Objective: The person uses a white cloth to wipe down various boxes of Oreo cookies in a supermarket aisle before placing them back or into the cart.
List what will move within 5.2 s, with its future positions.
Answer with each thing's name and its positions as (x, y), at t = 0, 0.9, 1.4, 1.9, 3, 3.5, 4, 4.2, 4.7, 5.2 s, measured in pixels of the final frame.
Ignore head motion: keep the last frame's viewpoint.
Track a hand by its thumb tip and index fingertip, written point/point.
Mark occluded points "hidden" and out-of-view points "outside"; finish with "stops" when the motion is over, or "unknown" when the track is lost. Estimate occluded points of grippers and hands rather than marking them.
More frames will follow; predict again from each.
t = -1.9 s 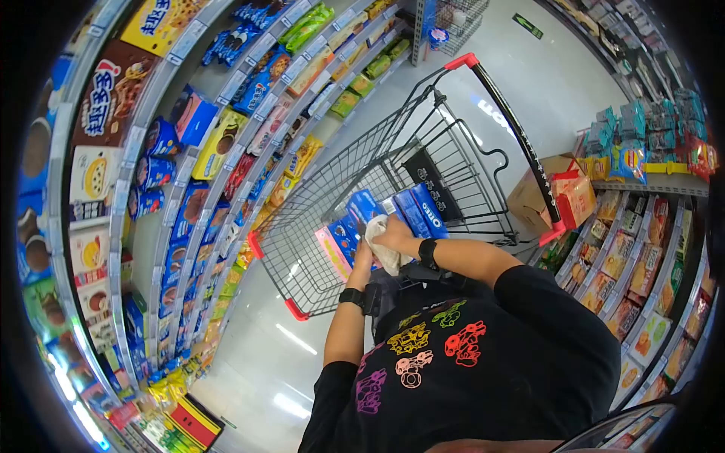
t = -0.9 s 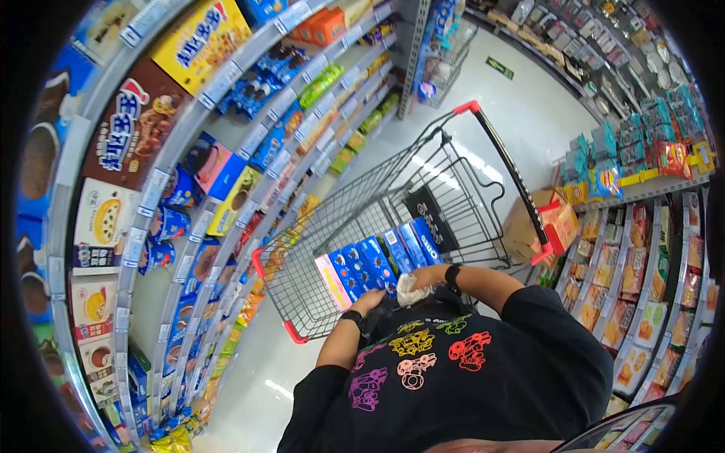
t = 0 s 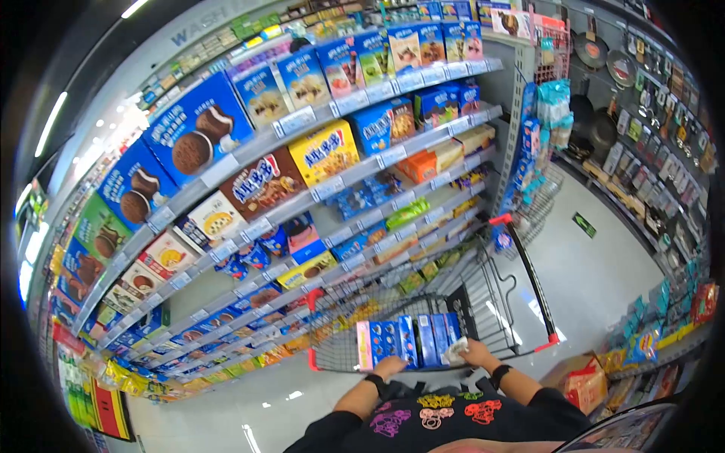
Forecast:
white cloth: (454, 352) (370, 380) (333, 399) (298, 414) (166, 364) (157, 336) (186, 328) (189, 329) (172, 334) (167, 383)
blue Oreo box: hidden (150, 323) (150, 323) (150, 323) (150, 323) (150, 323) (157, 330) (159, 332) (152, 327) (151, 358)
left hand: (408, 364)/(400, 367) (344, 402)/(340, 386) (296, 430)/(281, 414) (270, 412)/(269, 406) (183, 375)/(179, 368) (144, 350)/(140, 344) (138, 335)/(136, 334) (138, 335)/(136, 335) (139, 338)/(139, 338) (141, 366)/(138, 360)
right hand: (458, 353)/(463, 346) (371, 385)/(374, 376) (318, 407)/(324, 399) (295, 427)/(303, 417) (167, 363)/(162, 356) (153, 328)/(156, 324) (182, 313)/(187, 308) (185, 313)/(190, 308) (162, 313)/(169, 309) (163, 362)/(167, 358)

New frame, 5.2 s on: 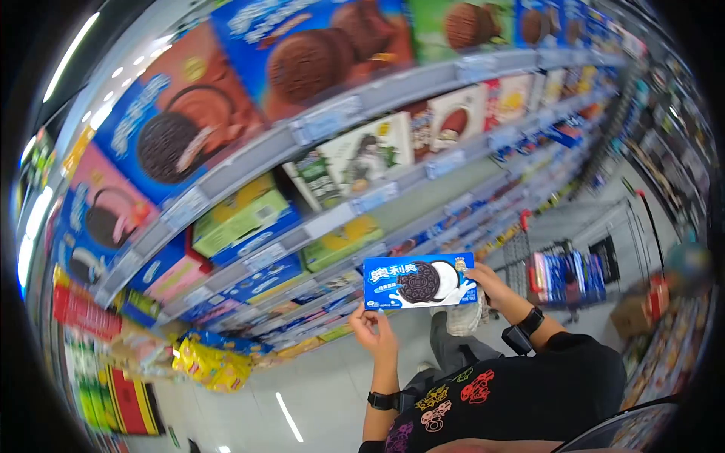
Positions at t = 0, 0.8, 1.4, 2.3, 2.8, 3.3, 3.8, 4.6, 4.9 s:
white cloth: (466, 316) (612, 367) (663, 305) (670, 198) (677, 189) (655, 198) (644, 236) (660, 207) (662, 211)
blue Oreo box: (419, 281) (618, 301) (648, 265) (651, 214) (653, 215) (653, 203) (655, 209) (647, 216) (647, 221)
left hand: (375, 313)/(363, 303) (615, 304)/(615, 287) (644, 249)/(645, 247) (653, 225)/(646, 206) (657, 222)/(646, 198) (656, 211)/(648, 198) (656, 214)/(650, 202) (647, 214)/(641, 213) (647, 216)/(642, 216)
right hand: (466, 273)/(457, 268) (624, 332)/(615, 329) (669, 303)/(675, 293) (665, 215)/(673, 197) (680, 206)/(676, 186) (658, 202)/(652, 196) (645, 218)/(640, 216) (662, 213)/(657, 206) (664, 213)/(662, 209)

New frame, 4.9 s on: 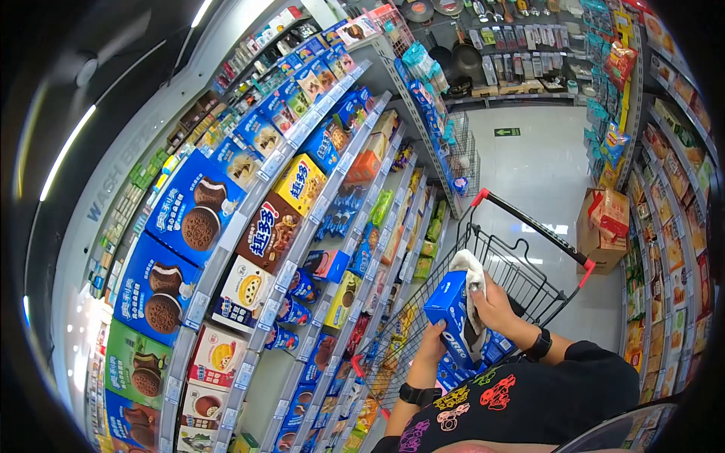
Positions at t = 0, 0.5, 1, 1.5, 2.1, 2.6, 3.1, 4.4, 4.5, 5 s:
white cloth: (471, 283) (478, 306) (484, 340) (472, 338) (465, 345) (466, 352) (467, 354) (419, 376) (426, 371) (429, 361)
blue Oreo box: (454, 316) (462, 329) (448, 324) (427, 315) (418, 318) (421, 319) (412, 326) (383, 363) (397, 361) (420, 371)
left hand: (442, 320)/(449, 306) (443, 311)/(456, 305) (436, 315)/(422, 292) (431, 331)/(390, 299) (410, 328)/(379, 302) (429, 350)/(379, 304) (400, 336)/(392, 314) (388, 377)/(363, 364) (400, 377)/(378, 365) (406, 383)/(401, 360)
right hand: (474, 289)/(475, 272) (473, 291)/(475, 291) (469, 323)/(462, 339) (464, 312)/(455, 323) (466, 313)/(451, 321) (452, 324)/(439, 334) (451, 329)/(444, 333) (411, 399)/(408, 393) (418, 391)/(414, 384) (419, 385)/(417, 365)

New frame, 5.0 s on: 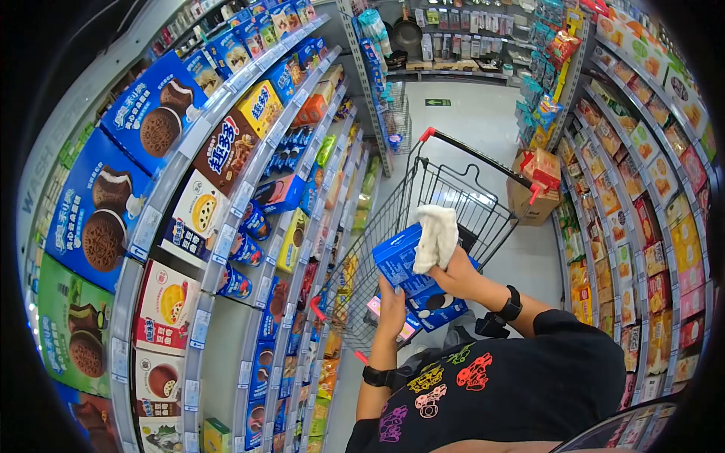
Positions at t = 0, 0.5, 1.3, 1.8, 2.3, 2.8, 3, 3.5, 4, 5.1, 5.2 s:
white cloth: (435, 236) (424, 227) (399, 309) (426, 238) (428, 251) (439, 223) (432, 230) (432, 230) (437, 259) (560, 301) (580, 299)
blue Oreo box: (412, 270) (417, 287) (362, 267) (417, 285) (399, 278) (429, 296) (434, 298) (433, 299) (415, 289) (551, 265) (571, 259)
left hand: (401, 285)/(388, 265) (384, 283)/(406, 269) (338, 278)/(356, 260) (390, 280)/(406, 269) (368, 278)/(389, 264) (398, 285)/(421, 277) (411, 285)/(430, 279) (410, 285)/(425, 277) (392, 285)/(412, 276) (566, 286)/(537, 268) (583, 280)/(561, 259)
right hand: (428, 268)/(423, 243) (421, 252)/(416, 229) (425, 328)/(398, 313) (426, 261)/(424, 226) (426, 265)/(416, 263) (436, 235)/(431, 234) (437, 246)/(436, 243) (435, 242)/(432, 238) (432, 260)/(422, 262) (557, 286)/(549, 290) (577, 283)/(570, 290)

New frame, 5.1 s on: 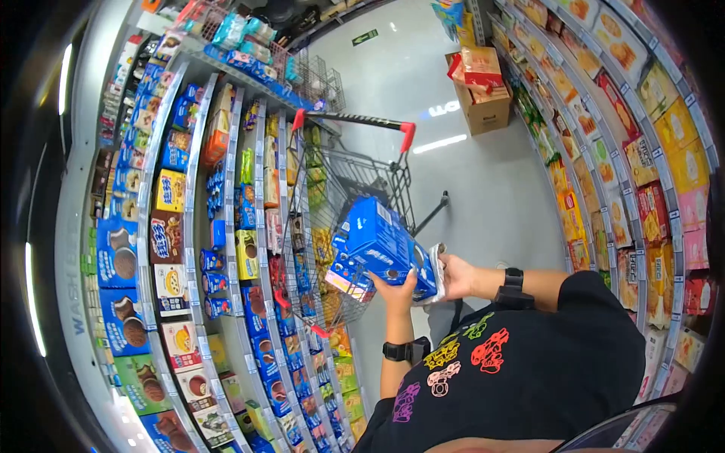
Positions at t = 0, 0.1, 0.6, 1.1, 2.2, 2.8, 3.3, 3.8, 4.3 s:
white cloth: (436, 275) (454, 276) (480, 274) (432, 341) (350, 385) (344, 298) (341, 228) (307, 241) (326, 252)
blue Oreo box: (387, 249) (410, 237) (416, 278) (366, 365) (311, 406) (337, 291) (339, 249) (320, 254) (335, 248)
left hand: (413, 271)/(369, 256) (438, 260)/(391, 242) (452, 297)/(404, 280) (357, 377)/(335, 355) (307, 415)/(298, 406) (320, 304)/(326, 275) (318, 250)/(321, 247) (316, 254)/(326, 250) (332, 258)/(341, 264)
right hand: (432, 255)/(410, 268) (451, 253)/(427, 270) (459, 253)/(439, 273) (411, 326)/(401, 339) (363, 400)/(349, 393) (347, 285)/(347, 296) (337, 239)/(338, 248) (306, 257)/(308, 256) (328, 267)/(324, 262)

